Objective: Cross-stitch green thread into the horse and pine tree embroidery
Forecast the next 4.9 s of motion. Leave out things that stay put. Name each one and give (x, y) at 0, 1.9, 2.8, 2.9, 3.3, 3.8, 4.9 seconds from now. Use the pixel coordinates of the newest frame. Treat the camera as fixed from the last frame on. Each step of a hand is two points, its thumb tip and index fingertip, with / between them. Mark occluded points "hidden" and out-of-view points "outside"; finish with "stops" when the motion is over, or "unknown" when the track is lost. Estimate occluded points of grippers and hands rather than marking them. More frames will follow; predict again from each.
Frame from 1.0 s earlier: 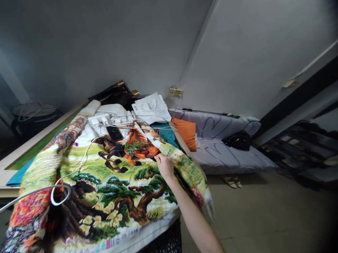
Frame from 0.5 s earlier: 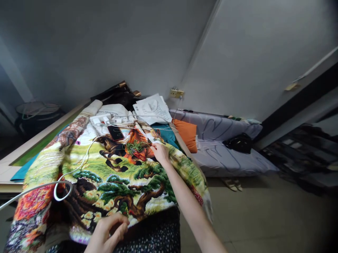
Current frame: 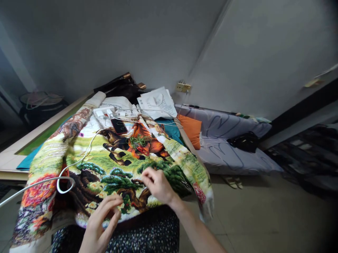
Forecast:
green thread strand: hidden (108, 212) (115, 219) (112, 226) (103, 224) (103, 227) (101, 227)
left hand: (119, 211)/(122, 203) (86, 226)/(88, 229) (99, 228)/(99, 235) (108, 229)/(110, 235) (96, 218)/(93, 238) (100, 223)/(102, 224) (99, 225)/(102, 230)
right hand: (142, 175)/(142, 181) (145, 163)/(146, 148) (138, 191)/(136, 179) (118, 219)/(115, 198) (112, 218)/(116, 223) (107, 230)/(111, 235) (104, 226)/(109, 230)

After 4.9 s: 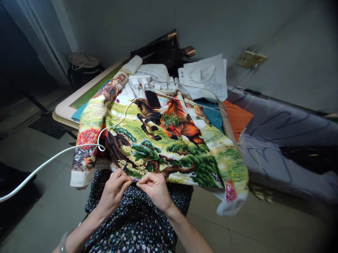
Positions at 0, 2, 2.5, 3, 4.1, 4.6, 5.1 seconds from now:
horse and pine tree embroidery cloth: (155, 144) (155, 144) (155, 144) (155, 144) (152, 141) (152, 139) (152, 137)
green thread strand: (132, 182) hidden hidden (126, 178) hidden hidden (130, 171)
right hand: (135, 182)/(137, 187) (192, 130)/(187, 131) (182, 127)/(178, 128) (164, 123)/(162, 119) (140, 156)/(138, 145) (166, 152)/(175, 142) (142, 139)/(143, 127)

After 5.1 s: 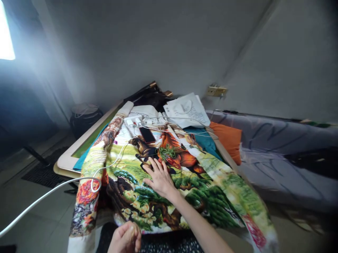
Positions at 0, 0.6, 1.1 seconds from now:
green thread strand: (134, 226) (126, 226) (141, 242)
left hand: (133, 224)/(135, 238) (124, 223)/(126, 237) (143, 235)/(142, 248)
right hand: (143, 179)/(142, 166) (144, 182)/(143, 168) (156, 200)/(153, 181)

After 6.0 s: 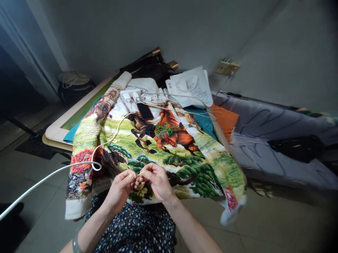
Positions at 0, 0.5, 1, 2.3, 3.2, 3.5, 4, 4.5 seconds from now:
left hand: (136, 173)/(136, 179) (133, 174)/(133, 181) (133, 177)/(133, 183) (134, 176)/(133, 185) (134, 177)/(134, 184) (130, 178)/(132, 181) (129, 178)/(130, 183) (132, 177)/(132, 175)
right hand: (141, 170)/(143, 173) (140, 176)/(139, 180) (137, 177)/(133, 182) (139, 178)/(133, 181) (138, 174)/(138, 177) (138, 172)/(140, 175) (137, 173)/(139, 176) (137, 177)/(138, 182)

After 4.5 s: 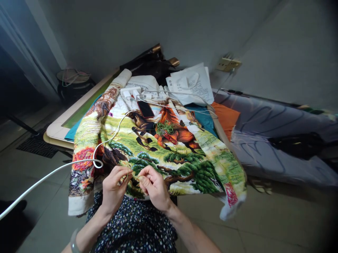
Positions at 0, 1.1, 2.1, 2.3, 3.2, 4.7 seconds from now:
left hand: (134, 174)/(133, 172) (131, 172)/(133, 180) (133, 174)/(133, 183) (133, 174)/(132, 183) (133, 174)/(133, 183) (135, 175)/(135, 184)
right hand: (139, 174)/(140, 179) (138, 174)/(134, 178) stops

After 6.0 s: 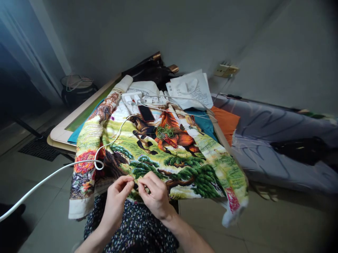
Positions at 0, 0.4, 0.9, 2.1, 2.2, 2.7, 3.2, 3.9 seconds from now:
green thread strand: (135, 181) (135, 182) (133, 182) (203, 196) (214, 194) outside outside (168, 204)
embroidery needle: (137, 181) (136, 182) (134, 182) (221, 191) (239, 192) hidden hidden (239, 204)
left hand: (133, 181)/(132, 181) (136, 179)/(135, 183) (135, 179)/(131, 185) (146, 207)/(149, 213) (138, 205)/(141, 207) (157, 200)/(163, 205) (159, 203)/(160, 205) (108, 195)/(109, 195)
right hand: (142, 180)/(138, 187) (141, 180)/(138, 189) (137, 181)/(135, 189) (218, 191)/(218, 192) (240, 193)/(241, 196) outside outside (264, 206)/(272, 206)

